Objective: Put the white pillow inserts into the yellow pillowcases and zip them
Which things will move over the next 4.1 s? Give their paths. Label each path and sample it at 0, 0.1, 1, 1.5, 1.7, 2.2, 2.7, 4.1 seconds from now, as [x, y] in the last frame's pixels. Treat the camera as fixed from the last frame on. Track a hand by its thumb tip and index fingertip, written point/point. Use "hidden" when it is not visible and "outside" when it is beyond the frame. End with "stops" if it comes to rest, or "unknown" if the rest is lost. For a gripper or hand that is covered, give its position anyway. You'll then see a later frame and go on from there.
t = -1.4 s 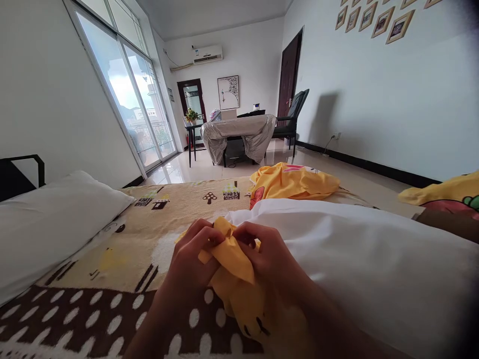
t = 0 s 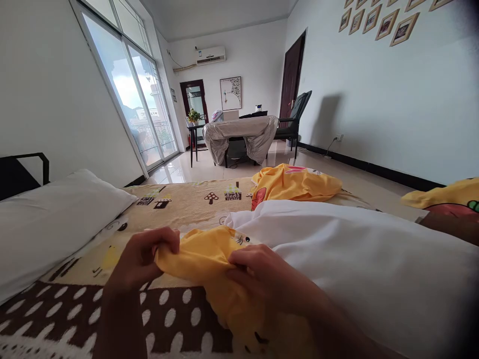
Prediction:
yellow printed pillowcase: [228, 284] [228, 284] [237, 293] [239, 295] [239, 295] [242, 297] [241, 298] [233, 293]
left hand: [178, 256]/[170, 255] [179, 231]/[176, 234] [222, 255]/[231, 251] [226, 260]/[224, 262] [226, 257]/[222, 261] [224, 261]/[228, 269] [224, 260]/[221, 272] [214, 248]/[212, 248]
right hand: [226, 272]/[244, 281] [227, 268]/[246, 279] [231, 253]/[233, 270] [235, 253]/[242, 265] [240, 251]/[246, 263] [234, 257]/[220, 265] [238, 251]/[233, 258] [224, 260]/[235, 270]

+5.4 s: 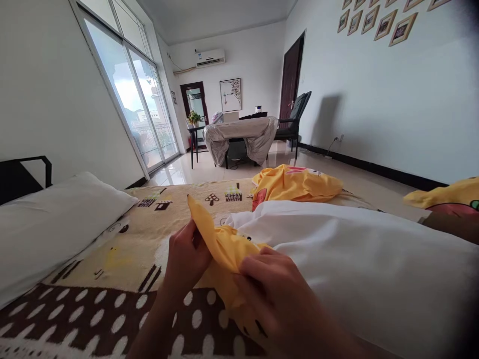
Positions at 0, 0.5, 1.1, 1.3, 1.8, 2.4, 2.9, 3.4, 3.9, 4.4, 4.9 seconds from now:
yellow printed pillowcase: [228, 279] [230, 281] [236, 296] [236, 296] [235, 297] [234, 294] [232, 289] [225, 287] [231, 286] [234, 302] [235, 294]
left hand: [205, 240]/[204, 241] [209, 238]/[204, 241] [223, 256]/[228, 258] [223, 254]/[219, 262] [223, 261]/[218, 270] [219, 252]/[220, 241] [228, 250]/[224, 249] [214, 246]/[219, 243] [214, 261]/[205, 257] [223, 301]/[225, 288] [222, 248]/[214, 238]
right hand: [239, 276]/[259, 300] [244, 291]/[254, 307] [236, 259]/[226, 269] [238, 259]/[234, 274] [241, 253]/[240, 264] [240, 254]/[236, 262] [239, 255]/[233, 261] [224, 266]/[238, 280] [252, 278]/[253, 286] [236, 272]/[231, 286] [237, 261]/[226, 266]

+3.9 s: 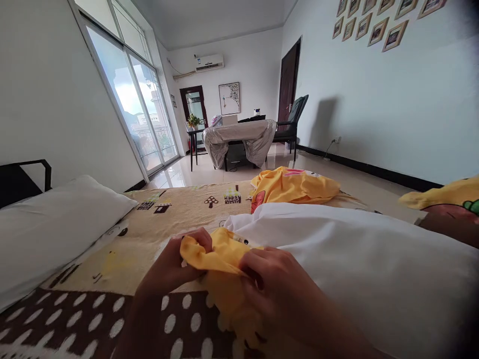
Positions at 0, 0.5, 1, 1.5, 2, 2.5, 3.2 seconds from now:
yellow printed pillowcase: [228, 287] [231, 302] [232, 296] [243, 293] [247, 291] [240, 292] [234, 293]
left hand: [211, 263]/[203, 259] [219, 301]/[222, 289] [220, 250]/[212, 240] [227, 269]/[233, 265] [236, 279]/[237, 285] [217, 245]/[221, 253] [227, 254]/[225, 253]
right hand: [249, 280]/[250, 287] [233, 273]/[228, 288] [234, 262]/[223, 268] [243, 250]/[236, 258] [243, 250]/[240, 257] [242, 248]/[236, 252] [235, 257]/[229, 259]

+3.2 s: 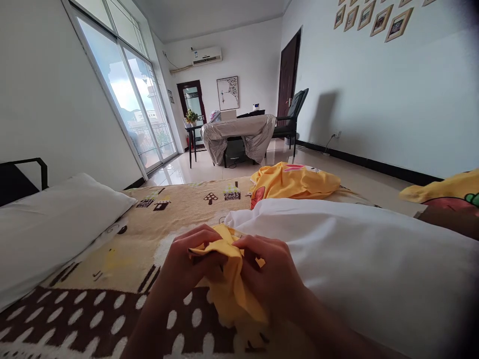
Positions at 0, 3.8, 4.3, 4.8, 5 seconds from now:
yellow printed pillowcase: [234, 291] [259, 287] [185, 294] [225, 261] [235, 268]
left hand: [226, 252]/[225, 250] [144, 213]/[145, 221] [151, 235]/[136, 266] [146, 222]/[142, 250] [151, 216]/[158, 228]
right hand: [235, 254]/[229, 257] [273, 233]/[284, 236] unknown

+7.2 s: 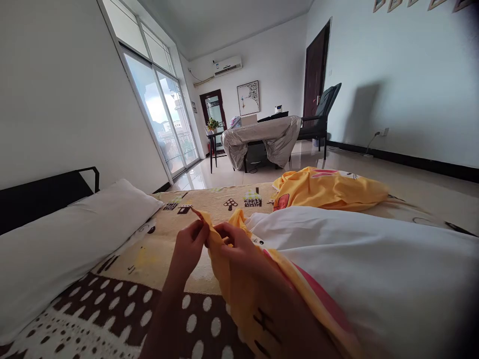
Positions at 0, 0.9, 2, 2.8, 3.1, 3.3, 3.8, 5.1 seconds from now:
left hand: [212, 226]/[211, 234] [217, 232]/[214, 242] [220, 235]/[219, 232] [221, 238]/[222, 233] [219, 233]/[219, 227] [219, 234]/[221, 229] [217, 235]/[214, 243] [216, 232]/[216, 245]
right hand: [218, 250]/[209, 238] [218, 232]/[221, 235] [221, 231]/[220, 227] [227, 224]/[228, 229] [215, 232]/[217, 238] stops

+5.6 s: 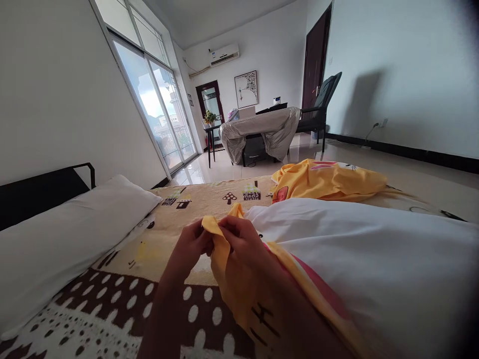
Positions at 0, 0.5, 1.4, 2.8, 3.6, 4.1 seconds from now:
yellow printed pillowcase: [249, 291] [248, 290] [245, 292] [249, 289] [246, 291] [239, 285]
left hand: [220, 227]/[213, 236] [217, 226]/[213, 232] [217, 227]/[215, 231] [214, 234]/[214, 231] [214, 222]/[214, 229] [182, 210]/[183, 211]
right hand: [215, 229]/[216, 235] [217, 224]/[217, 229] [217, 227]/[217, 233] [218, 222]/[222, 229] [214, 233]/[211, 233] [205, 236]/[199, 230]

